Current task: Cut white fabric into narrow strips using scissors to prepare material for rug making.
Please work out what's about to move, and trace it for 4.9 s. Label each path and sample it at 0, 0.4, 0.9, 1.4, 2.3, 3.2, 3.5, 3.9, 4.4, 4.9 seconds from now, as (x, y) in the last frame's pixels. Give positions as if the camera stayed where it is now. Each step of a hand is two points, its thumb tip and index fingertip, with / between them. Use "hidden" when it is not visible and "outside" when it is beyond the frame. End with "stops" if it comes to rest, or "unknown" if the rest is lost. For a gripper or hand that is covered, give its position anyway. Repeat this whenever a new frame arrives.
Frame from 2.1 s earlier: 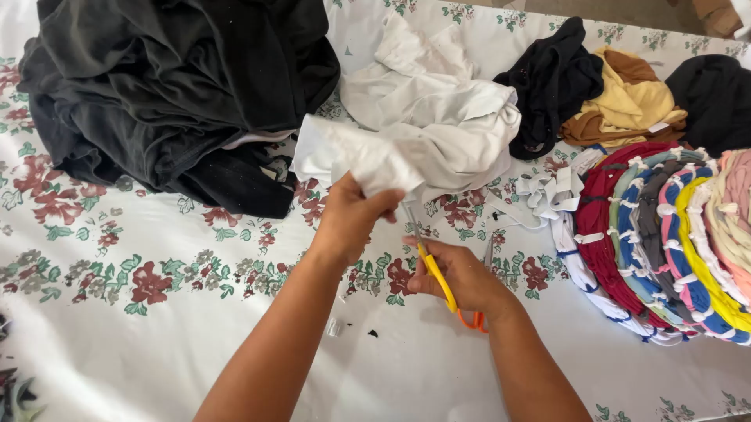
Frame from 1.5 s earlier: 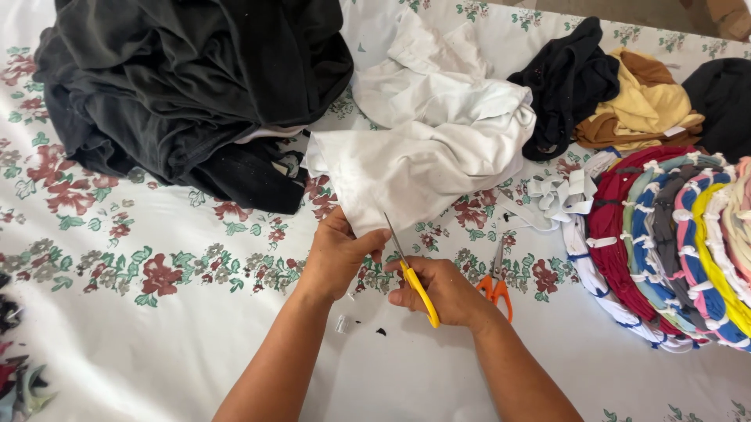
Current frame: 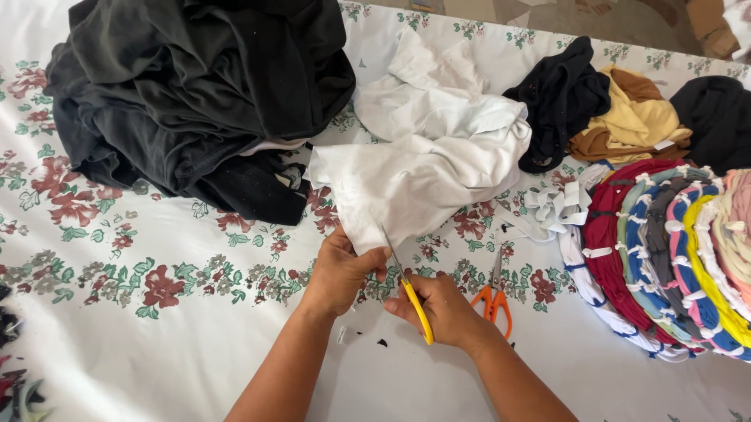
yellow-handled scissors: (408, 288) (461, 276) (468, 236) stops
orange-handled scissors: (493, 295) (493, 295) (493, 295) (501, 298) (485, 283) (444, 301) (439, 293) (435, 293) stops
left hand: (388, 251)/(383, 234) (353, 230)/(357, 245) (356, 229)/(347, 226) (372, 235)/(368, 221) (404, 247)/(403, 227) (386, 218)/(403, 224) (393, 248)/(401, 222) (388, 266)/(401, 228) (380, 255)/(381, 212) (379, 258)/(376, 196)
right hand: (386, 308)/(410, 311) (462, 303)/(465, 248) (474, 258)/(479, 236) (487, 311)/(499, 272) (448, 295)/(430, 267) (426, 315)/(407, 306) (420, 306)/(401, 297) (419, 307)/(397, 298) (417, 311)/(397, 305) (416, 311)/(399, 306)

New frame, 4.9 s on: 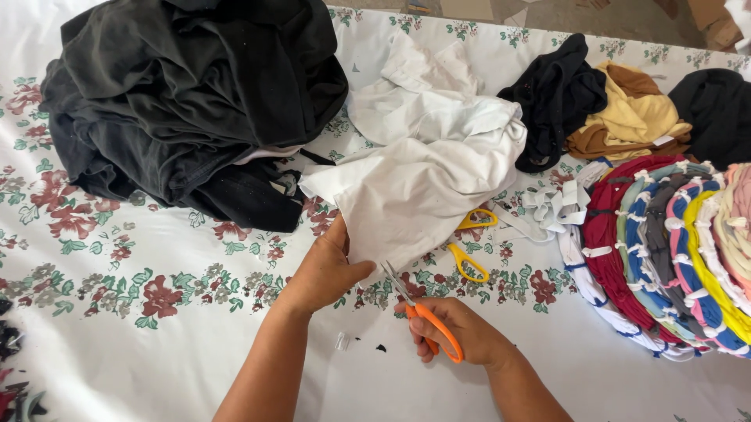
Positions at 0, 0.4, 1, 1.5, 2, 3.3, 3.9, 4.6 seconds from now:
left hand: (373, 267)/(369, 205) (363, 268)/(346, 187) (400, 293)/(389, 232) (391, 274)/(383, 234) (387, 281)/(376, 233) (393, 280)/(378, 225) (402, 288)/(389, 228) (404, 288)/(399, 245)
right hand: (413, 319)/(397, 314) (415, 323)/(398, 320) (407, 317)/(399, 309) (407, 324)/(394, 299) (402, 327)/(394, 303) (405, 324)/(406, 307) (404, 314)/(403, 304) (409, 323)/(412, 313)

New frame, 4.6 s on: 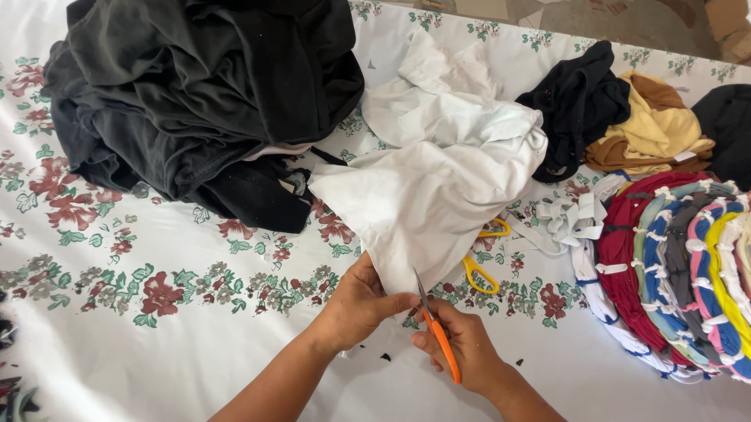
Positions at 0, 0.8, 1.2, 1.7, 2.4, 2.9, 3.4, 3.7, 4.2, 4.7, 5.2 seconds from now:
left hand: (414, 300)/(410, 253) (417, 305)/(414, 257) (411, 295)/(407, 257) (408, 293)/(404, 257) (413, 300)/(404, 250) (411, 296)/(405, 249) (412, 301)/(401, 247) (404, 290)/(393, 248) (400, 284)/(387, 248) (400, 286)/(389, 246) (403, 288)/(390, 239)

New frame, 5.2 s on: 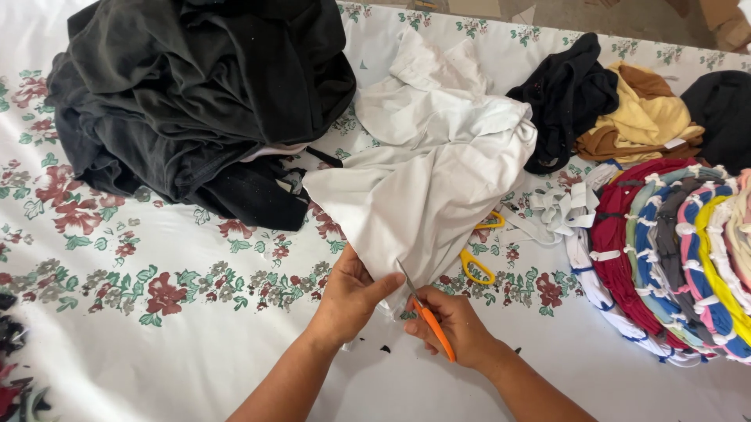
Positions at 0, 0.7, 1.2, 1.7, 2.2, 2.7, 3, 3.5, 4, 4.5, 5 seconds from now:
orange-handled scissors: (424, 311) (421, 304) (423, 304) (425, 301) stops
left hand: (399, 279)/(386, 231) (403, 280)/(393, 243) (400, 278)/(393, 247) (398, 272)/(392, 242) (402, 275)/(396, 236) (397, 274)/(396, 239) (400, 271)/(392, 240) (397, 266)/(392, 239) (393, 260)/(387, 237) (397, 268)/(392, 237) (396, 267)/(390, 239)
right hand: (405, 326)/(409, 314) (404, 321)/(406, 305) (405, 320)/(409, 307) (406, 315)/(411, 306) (408, 317)/(411, 308) stops

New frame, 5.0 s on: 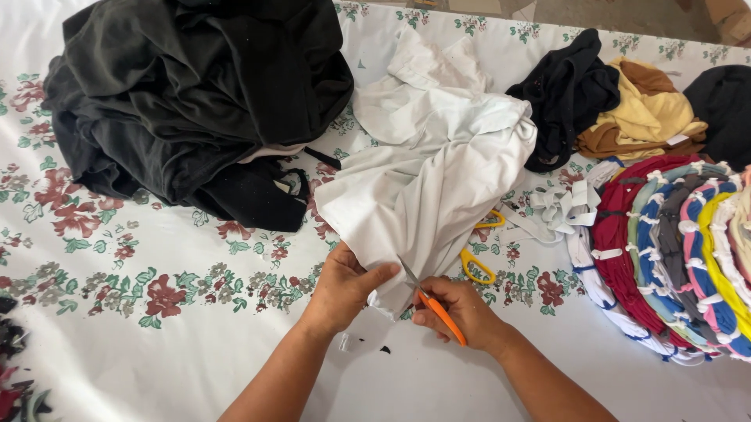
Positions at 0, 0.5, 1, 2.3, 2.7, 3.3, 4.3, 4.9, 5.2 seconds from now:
left hand: (395, 268)/(390, 240) (393, 261)/(388, 232) (400, 268)/(388, 227) (400, 274)/(397, 260) (402, 283)/(401, 256) (398, 274)/(396, 250) (402, 273)/(399, 248) (401, 271)/(398, 244) (400, 269)/(396, 237)
right hand: (413, 317)/(415, 306) (415, 317)/(415, 304) (412, 312)/(405, 295) (413, 318)/(409, 300) (409, 315)/(403, 292) (411, 314)/(408, 301) (410, 309)/(409, 296) (409, 308)/(407, 295) (408, 308)/(413, 304)

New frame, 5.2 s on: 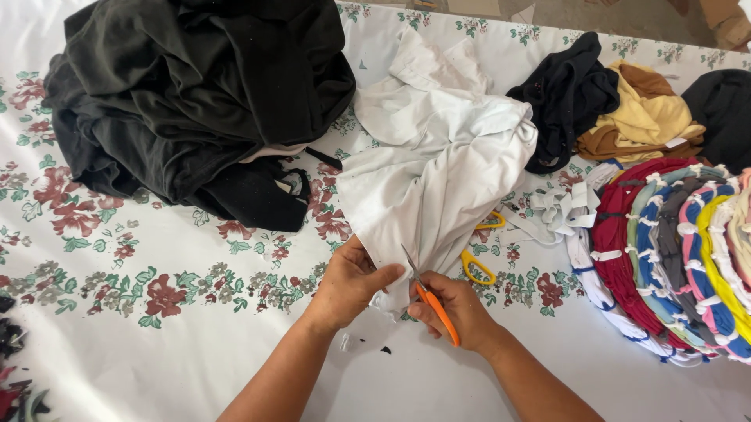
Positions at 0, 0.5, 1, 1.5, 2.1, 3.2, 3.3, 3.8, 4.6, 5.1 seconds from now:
left hand: (400, 269)/(397, 237) (408, 275)/(403, 230) (408, 275)/(407, 240) (406, 267)/(399, 229) (408, 278)/(410, 257) (413, 286)/(411, 233) (412, 284)/(407, 230) (412, 277)/(413, 244) (408, 268)/(407, 231) (411, 273)/(407, 235)

